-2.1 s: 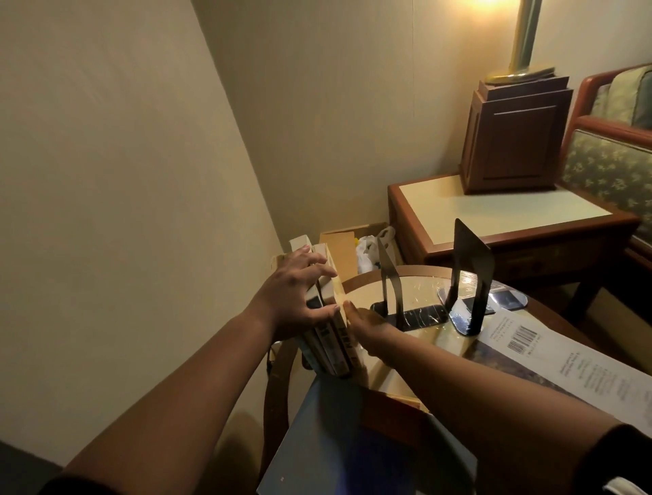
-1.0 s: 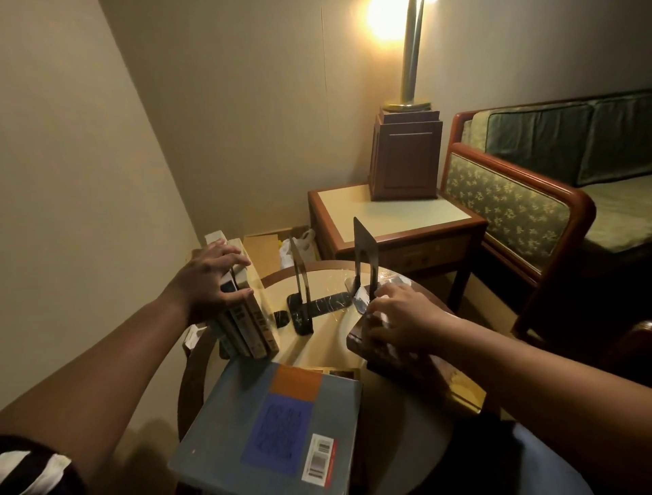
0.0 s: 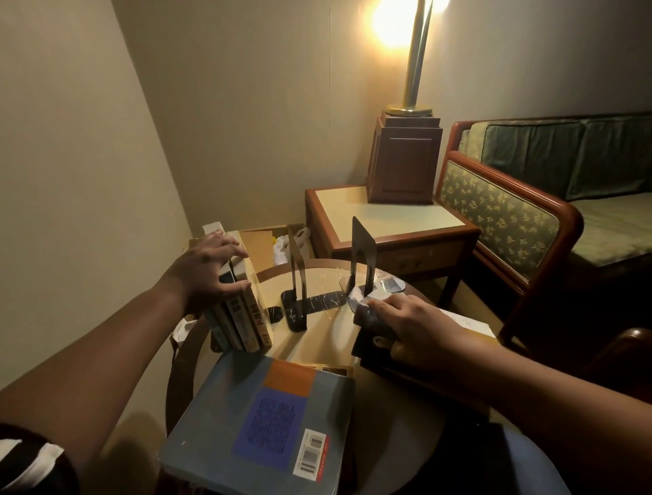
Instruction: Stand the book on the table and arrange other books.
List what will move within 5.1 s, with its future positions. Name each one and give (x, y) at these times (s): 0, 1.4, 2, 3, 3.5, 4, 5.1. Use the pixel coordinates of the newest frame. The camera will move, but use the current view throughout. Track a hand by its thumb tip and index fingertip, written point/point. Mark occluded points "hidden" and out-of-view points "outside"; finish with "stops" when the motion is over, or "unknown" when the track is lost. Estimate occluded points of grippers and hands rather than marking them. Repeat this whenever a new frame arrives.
thick dark illustrated paperback: (428, 332) (378, 279) (375, 314) (272, 274) (263, 284) (263, 276) (266, 286)
left hand: (248, 280)/(247, 254) (248, 279)/(249, 253) (250, 280)/(250, 253) (251, 276)/(247, 251) (251, 278)/(242, 235) (247, 274)/(250, 243) (268, 271)/(265, 240)
right hand: (384, 346)/(364, 297) (387, 252)/(398, 217) (383, 282)/(354, 256) (274, 248)/(263, 219) (247, 241)/(248, 219) (280, 253)/(257, 268) (271, 276)/(260, 294)

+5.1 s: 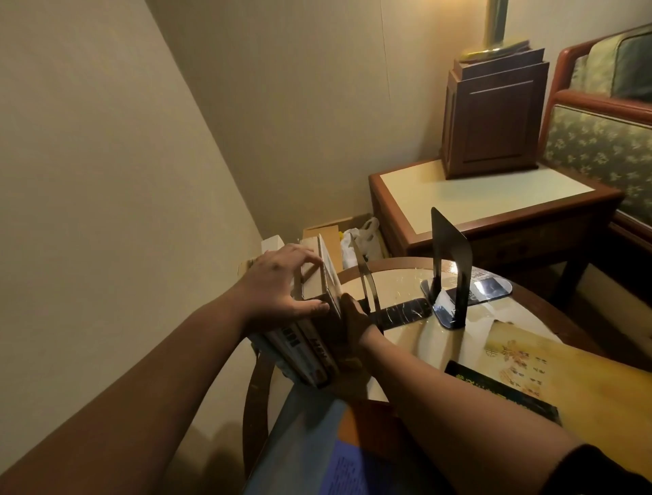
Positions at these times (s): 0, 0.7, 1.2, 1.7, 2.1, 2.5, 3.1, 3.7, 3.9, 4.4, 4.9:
thick dark illustrated paperback: (331, 311) (338, 335) stops
small dark green book with orange figure: (501, 393) (501, 393) (502, 424) (552, 401) (573, 383) (640, 362) (520, 363) (363, 332) (354, 324) (352, 321) (361, 330)
left hand: (329, 302)/(324, 257) (338, 302)/(329, 252) (339, 305)/(328, 253) (343, 306)/(332, 252) (342, 305)/(330, 253) (340, 306)/(330, 253) (347, 305)/(335, 252) (347, 301)/(336, 254) (345, 300)/(336, 252) stops
right hand: (337, 293)/(327, 312) (416, 330)/(408, 329) (503, 451)/(465, 377) (524, 451)/(467, 395) (523, 361)/(500, 339) (631, 317)/(628, 291) (510, 360)/(494, 298) (354, 335)/(345, 304) (346, 328)/(339, 303) (352, 352)/(345, 324) (399, 371)/(370, 339)

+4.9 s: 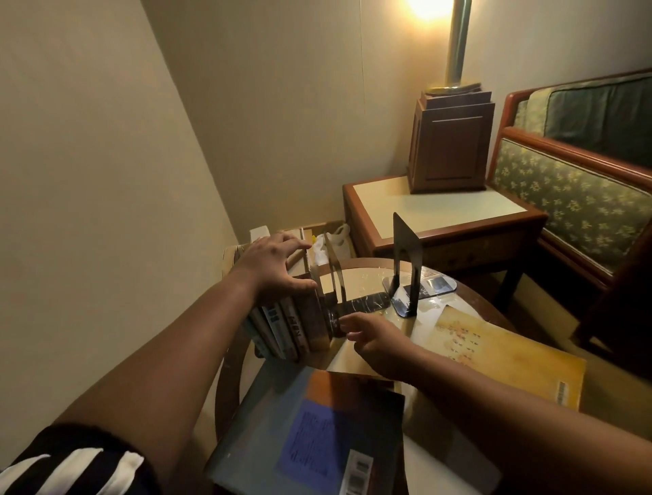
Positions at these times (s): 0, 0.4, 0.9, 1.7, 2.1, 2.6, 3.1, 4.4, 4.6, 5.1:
thin yellow book with dark spine: (504, 362) (512, 358) (521, 362) (482, 310) (465, 307) (384, 215) (325, 225) (325, 275) stops
left hand: (316, 280)/(309, 243) (316, 282)/(310, 242) (318, 284)/(310, 244) (319, 283)/(310, 243) (320, 283)/(311, 244) (322, 284)/(312, 244) (318, 282)/(309, 243) (315, 281)/(308, 242) (316, 283)/(307, 244) (327, 287)/(326, 235)
right hand: (362, 346)/(338, 320) (419, 373)/(407, 337) (426, 357)/(416, 336) (516, 282)/(512, 267) (487, 323)/(476, 271) (404, 252)/(422, 198) (338, 262)/(334, 222) (312, 335)/(331, 289) (321, 331)/(332, 288) (327, 344)/(327, 295)

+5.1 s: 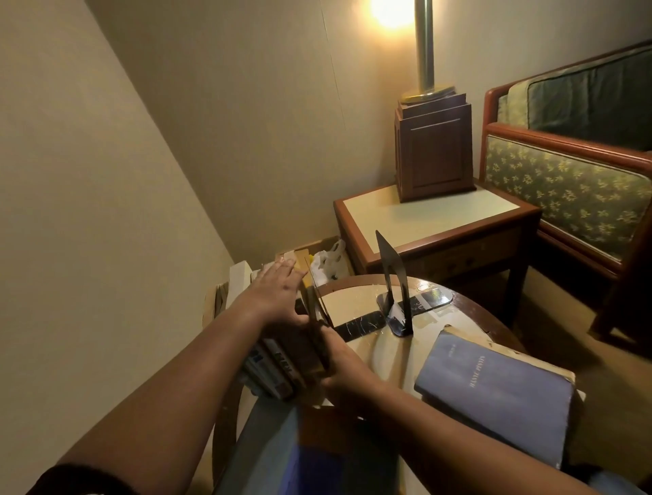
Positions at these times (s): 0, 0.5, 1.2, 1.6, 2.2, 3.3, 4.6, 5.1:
thick worn lavender-blue book: (496, 393) (496, 393) (524, 389) (514, 381) (514, 371) (489, 394) (412, 349) (426, 364)
right hand: (316, 378)/(313, 325) (373, 370)/(357, 346) (429, 389)/(413, 368) (437, 393)/(419, 354) (441, 389)/(424, 363) (431, 358)/(430, 363) (410, 326)/(420, 303) (438, 351)/(418, 317)

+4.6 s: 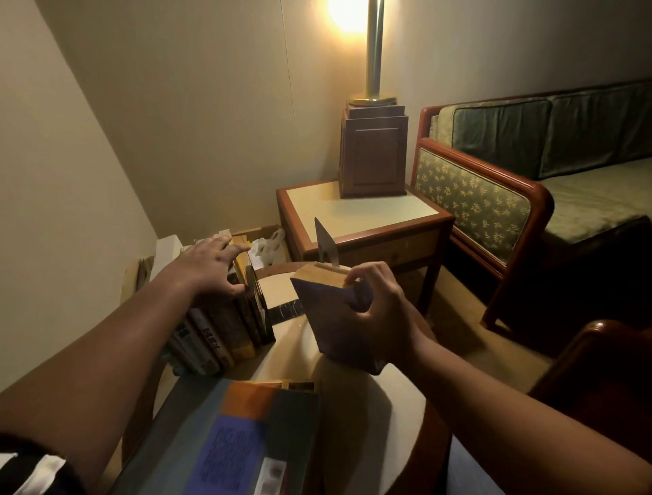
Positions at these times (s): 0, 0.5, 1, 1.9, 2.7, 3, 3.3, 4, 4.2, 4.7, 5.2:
thick worn lavender-blue book: (336, 316) (347, 330) (313, 311) (271, 284) (275, 291) (276, 292) (275, 299) stops
large grey book with blue and orange panels: (224, 447) (224, 447) (224, 447) (224, 447) (224, 447) (224, 447) (227, 459) (298, 443) (298, 445) (315, 445) (364, 383)
left hand: (245, 287)/(248, 241) (245, 288)/(247, 241) (247, 289)/(250, 242) (253, 289)/(250, 245) (275, 277)/(276, 247) (271, 280)/(274, 247) stops
right hand: (337, 299)/(348, 280) (359, 323)/(344, 293) (321, 304)/(313, 284) (259, 299)/(278, 260) (267, 322)/(280, 280) (290, 328)/(298, 298) (275, 409)/(277, 382) (342, 418)/(336, 377) (296, 359)/(290, 333) (293, 355)/(280, 340) (376, 298)/(373, 277)

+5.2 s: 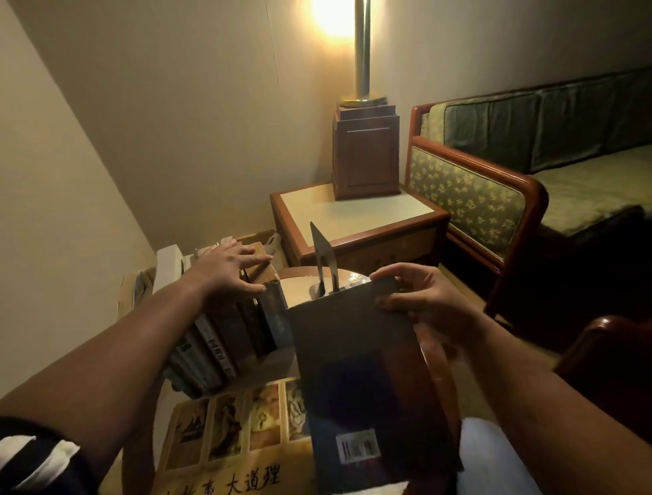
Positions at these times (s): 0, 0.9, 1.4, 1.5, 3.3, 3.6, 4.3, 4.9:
large grey book with blue and orange panels: (369, 388) (367, 327) (351, 329) (343, 331) (290, 278) stops
yellow book with four pictures and Chinese title: (239, 444) (239, 444) (239, 444) (239, 444) (239, 444) (239, 444) (239, 444) (255, 444)
left hand: (267, 290)/(270, 254) (268, 288)/(271, 253) (267, 286)/(271, 252) (268, 286)/(272, 252) (271, 275)/(272, 219) (281, 274)/(277, 222) (275, 274)/(277, 222) (273, 275)/(275, 223)
right hand: (378, 302)/(373, 280) (380, 317)/(371, 283) (350, 297)/(322, 271) (343, 292)/(315, 266) unknown

